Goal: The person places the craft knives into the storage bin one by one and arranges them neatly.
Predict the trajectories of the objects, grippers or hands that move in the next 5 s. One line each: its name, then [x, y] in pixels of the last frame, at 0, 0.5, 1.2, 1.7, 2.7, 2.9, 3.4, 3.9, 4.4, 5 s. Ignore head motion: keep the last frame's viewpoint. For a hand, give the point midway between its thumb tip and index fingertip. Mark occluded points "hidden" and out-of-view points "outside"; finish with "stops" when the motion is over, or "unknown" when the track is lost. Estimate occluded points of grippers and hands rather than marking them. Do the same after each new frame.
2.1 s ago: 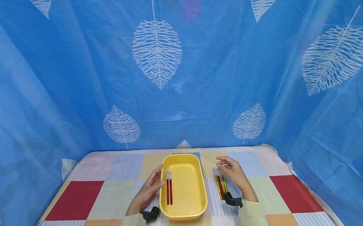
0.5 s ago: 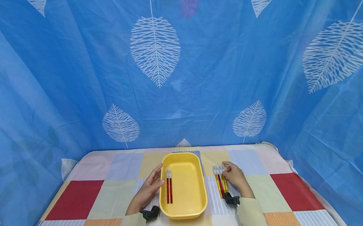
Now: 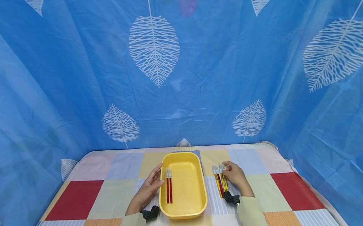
yellow craft knife with clear cap: [226, 180] [226, 178] [224, 174] [222, 172] [208, 178] [203, 178] [195, 181] [188, 179] [183, 178] [178, 177]
right hand: [225, 168] [225, 166] [223, 159] [219, 157] [204, 160] [200, 162] [191, 164] [185, 163] [181, 162] [177, 163]

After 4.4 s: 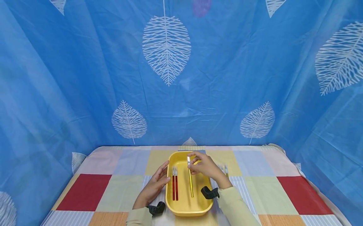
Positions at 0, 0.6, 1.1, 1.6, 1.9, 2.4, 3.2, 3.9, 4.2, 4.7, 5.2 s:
yellow craft knife with clear cap: [191, 177] [186, 176] [184, 178] [181, 179] [180, 180] [180, 182] stops
right hand: [188, 162] [184, 162] [183, 164] [180, 166] [179, 167] [178, 169] [178, 170] [181, 167] [184, 166] [193, 166] [205, 163]

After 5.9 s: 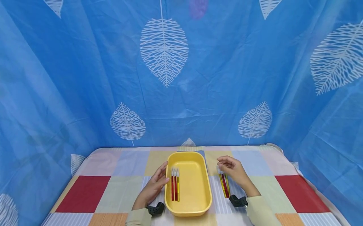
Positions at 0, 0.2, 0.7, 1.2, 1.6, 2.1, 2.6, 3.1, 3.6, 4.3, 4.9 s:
yellow craft knife with clear cap: [227, 183] [227, 183] [227, 183] [227, 183] [227, 183] [228, 180] [230, 181] [231, 181] [231, 180] [227, 179] [221, 179]
right hand: [220, 163] [222, 163] [225, 165] [227, 167] [227, 168] [227, 169] [228, 168] [228, 167] [229, 164] [224, 163] [219, 162]

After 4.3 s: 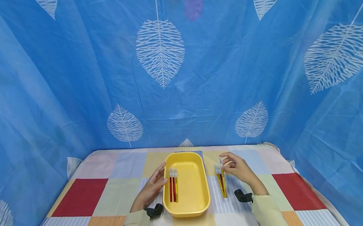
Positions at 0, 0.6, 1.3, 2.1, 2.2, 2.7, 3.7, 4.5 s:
yellow craft knife with clear cap: [223, 178] [218, 177] [210, 177] [196, 176] [195, 176] [189, 177] [181, 181] [179, 182]
right hand: [222, 163] [217, 162] [208, 160] [195, 160] [193, 161] [189, 162] [181, 167] [178, 170]

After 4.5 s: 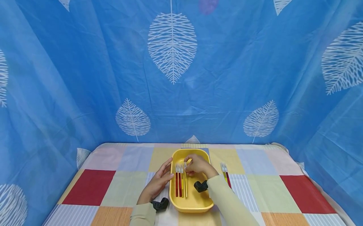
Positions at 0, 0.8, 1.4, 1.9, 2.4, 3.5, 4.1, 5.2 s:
right hand: [185, 168] [184, 169] [185, 166] [188, 165] [197, 162] [219, 159] [224, 161] [228, 167]

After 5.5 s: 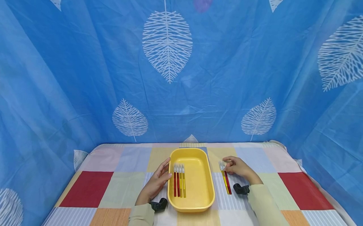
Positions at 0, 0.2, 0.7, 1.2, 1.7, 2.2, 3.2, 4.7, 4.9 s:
red craft knife with clear cap: [227, 178] [227, 178] [228, 177] [230, 178] [230, 175] [225, 174] [211, 173] [194, 175] [193, 175]
right hand: [226, 166] [226, 166] [226, 165] [228, 163] [228, 160] [224, 159] [210, 156] [194, 160] [192, 161]

